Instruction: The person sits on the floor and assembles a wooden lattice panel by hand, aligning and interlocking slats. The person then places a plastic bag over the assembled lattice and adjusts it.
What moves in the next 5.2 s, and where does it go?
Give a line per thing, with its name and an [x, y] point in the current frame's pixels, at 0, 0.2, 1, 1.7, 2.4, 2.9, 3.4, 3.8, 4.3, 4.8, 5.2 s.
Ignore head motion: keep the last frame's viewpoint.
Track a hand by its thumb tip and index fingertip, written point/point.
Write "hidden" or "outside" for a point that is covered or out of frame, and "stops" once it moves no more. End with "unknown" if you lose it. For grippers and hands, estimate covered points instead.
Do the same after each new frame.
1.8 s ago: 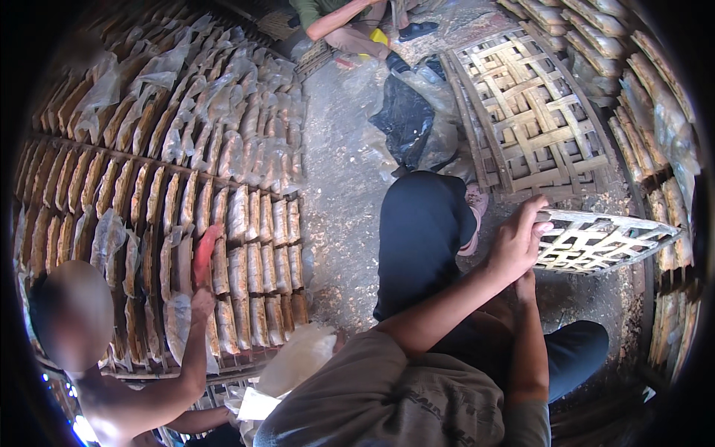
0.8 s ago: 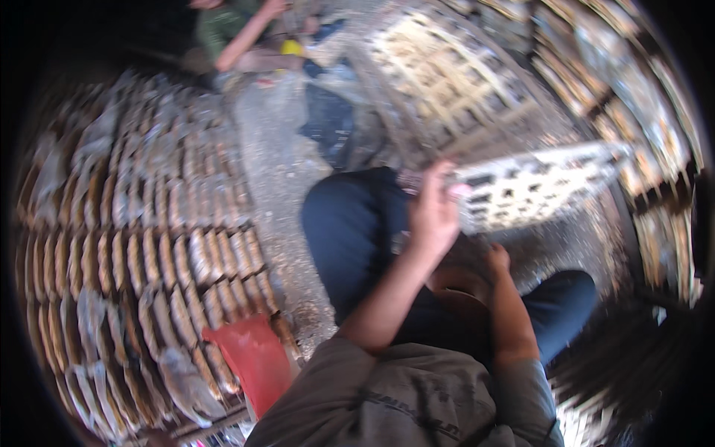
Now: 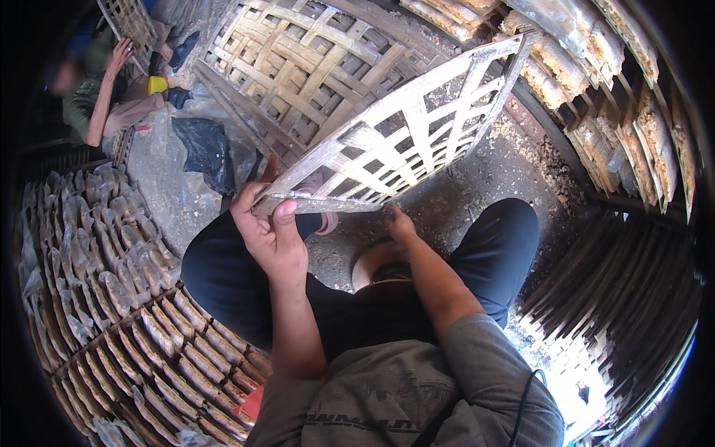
left hand: [285, 198]/[257, 180] [289, 198]/[265, 180] [291, 196]/[263, 178] [295, 205]/[267, 187] [289, 211]/[257, 188] [293, 220]/[270, 198] [290, 218]/[269, 197] [287, 210]/[266, 190] [291, 210]/[273, 192] [301, 216]/[286, 199] [312, 212]/[293, 193]
right hand: [387, 223]/[386, 204] [388, 220]/[386, 205] [403, 205]/[398, 201] [386, 216]/[384, 203] [432, 178]/[433, 177] [456, 160]/[459, 152] [459, 163]/[464, 150] [461, 162]/[464, 151] [470, 157]/[470, 150] [476, 149]/[479, 136] [470, 143]/[476, 130]

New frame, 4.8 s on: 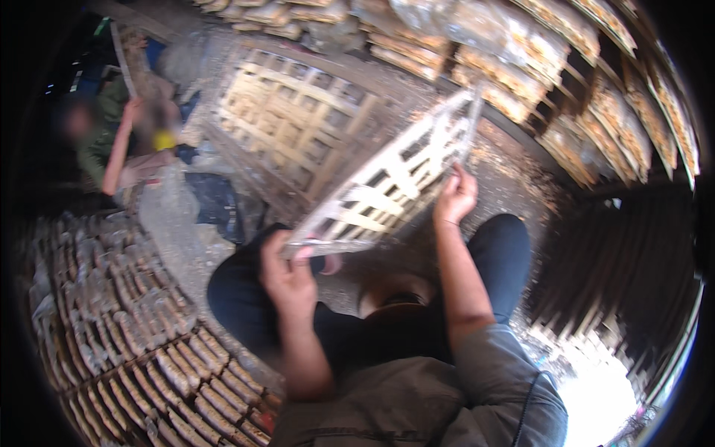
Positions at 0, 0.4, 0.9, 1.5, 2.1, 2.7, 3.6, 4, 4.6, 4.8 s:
woven bamboo lattice panel: [397, 186] [395, 183] [390, 183] [392, 184] [394, 182] [394, 181] [398, 187] [402, 187] [386, 196] [398, 193]
left hand: [302, 245]/[289, 232] [310, 242]/[294, 227] [302, 246]/[287, 231] [299, 244]/[284, 229] [299, 245]/[284, 230] [299, 244]/[287, 232] [301, 249]/[287, 235] [310, 248]/[292, 233] [239, 302]/[247, 279] [371, 302]/[378, 282]
right hand: [454, 175]/[455, 163] [448, 171]/[452, 158] [452, 169]/[451, 161] [454, 169]/[455, 159] [457, 157]/[477, 139] [457, 156]/[469, 142] [459, 153]/[471, 144] [463, 158]/[474, 150] [462, 163]/[475, 153] [466, 164]/[478, 158]

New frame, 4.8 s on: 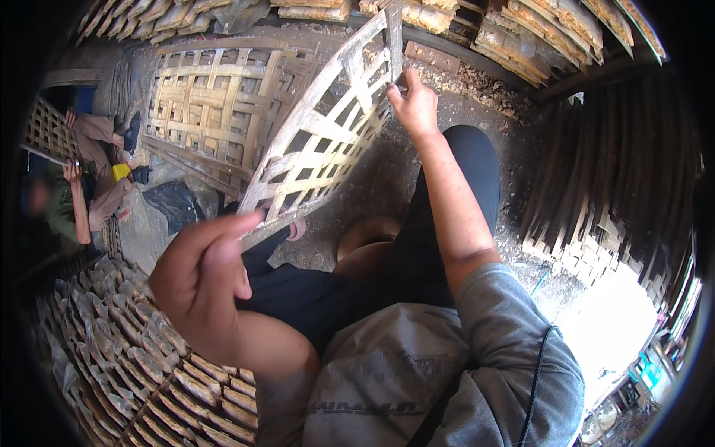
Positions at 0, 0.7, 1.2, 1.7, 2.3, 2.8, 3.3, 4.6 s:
woven bamboo lattice panel: [330, 136] [338, 124] [344, 122] [346, 123] [345, 122] [341, 118] [349, 119] [350, 121]
left hand: [246, 237]/[258, 215] [285, 173]/[277, 105] [289, 174]/[287, 102] [298, 176]/[290, 103] [298, 175]/[291, 105] [298, 174]/[287, 103] [299, 173]/[289, 104] [294, 174]/[286, 109]
right hand: [393, 87]/[404, 78] [393, 86]/[403, 73] [397, 67]/[406, 49] [394, 59]/[406, 41] [398, 58]/[408, 39] [392, 61]/[407, 40] [396, 82]/[412, 46] [398, 92]/[408, 62]

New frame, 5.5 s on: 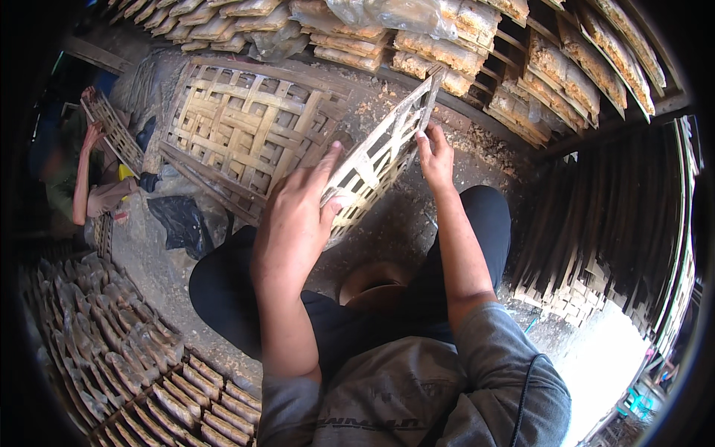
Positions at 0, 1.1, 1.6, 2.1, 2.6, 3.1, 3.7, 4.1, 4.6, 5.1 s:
woven bamboo lattice panel: [378, 163] [382, 162] [349, 192] [358, 194] [366, 203] [385, 185] [412, 180] [417, 185] stops
left hand: [336, 198]/[335, 143] [338, 199]/[336, 148] [300, 222]/[290, 206] [307, 267]/[291, 243] [280, 243]/[281, 230] [316, 196]/[319, 187] [370, 188]/[361, 165] [258, 233]/[262, 236] [235, 248]/[233, 247] [161, 247]/[159, 242]
right hand: [419, 134]/[423, 123] [417, 183]/[418, 173] [429, 145]/[456, 130] [464, 156]/[468, 145] [446, 183]/[439, 186] [463, 214]/[456, 219] [451, 216]/[451, 218] [434, 223]/[432, 217] [453, 247]/[452, 234] [428, 229]/[427, 219]

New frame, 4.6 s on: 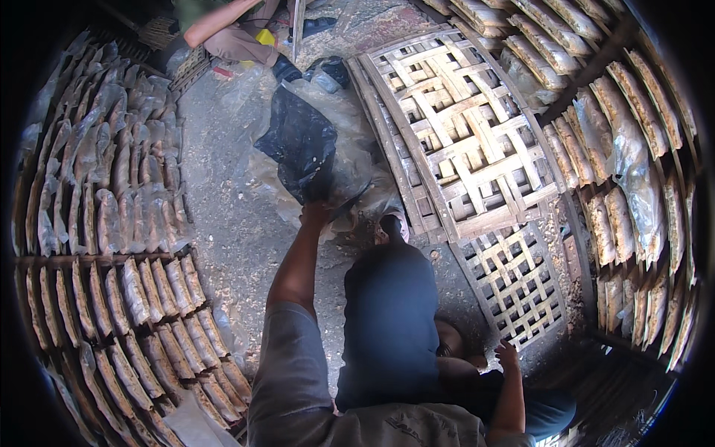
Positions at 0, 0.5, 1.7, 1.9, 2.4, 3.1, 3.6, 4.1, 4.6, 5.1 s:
black plastic bag: [299, 143] [295, 138] [546, 340] [560, 350] [562, 354] [560, 355] [563, 337] [559, 325] [553, 311] [537, 284]
left hand: [330, 209]/[326, 205] [269, 150]/[272, 144] [569, 348]/[593, 302] [567, 358]/[595, 335] [583, 343]/[590, 338] [589, 341]/[596, 341] [606, 340]/[616, 340] [611, 337]/[620, 336] [617, 336]/[623, 335] [621, 307]/[627, 295]
right hand: [495, 348]/[499, 337] [498, 326]/[501, 317] [586, 336]/[597, 320] [576, 339]/[577, 319] [581, 348]/[586, 337] [571, 348]/[571, 332] [542, 335]/[546, 318] [529, 336]/[535, 319] [513, 338]/[518, 320] [522, 332]/[524, 325]

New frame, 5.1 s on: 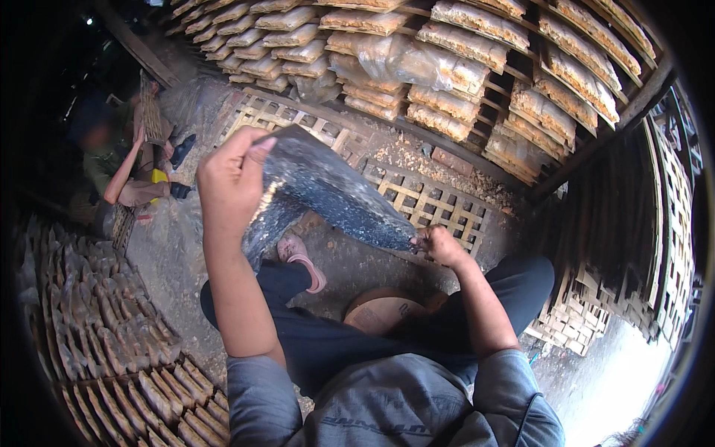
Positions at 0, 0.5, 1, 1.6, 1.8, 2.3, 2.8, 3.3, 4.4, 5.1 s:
black plastic bag: [318, 192] [381, 263] [373, 266] [374, 260] [384, 258] [388, 245] [417, 238] [409, 231] [405, 226] [393, 221]
left hand: [264, 147]/[263, 139] [382, 246]/[382, 234] [385, 249]/[377, 247] [381, 242]/[381, 243] [374, 242]/[369, 244] [376, 244]/[378, 220] [407, 220]/[401, 222] [394, 205]/[388, 208] [396, 208]/[399, 205] [396, 192]/[396, 186]
right hand: [415, 242]/[416, 236] [427, 235]/[418, 227] [431, 250]/[429, 238] [411, 233]/[412, 225] [434, 230]/[431, 227] [438, 231]/[437, 224] [419, 229]/[425, 218] [422, 235]/[434, 232] [439, 220]/[433, 209] [415, 207]/[417, 196]

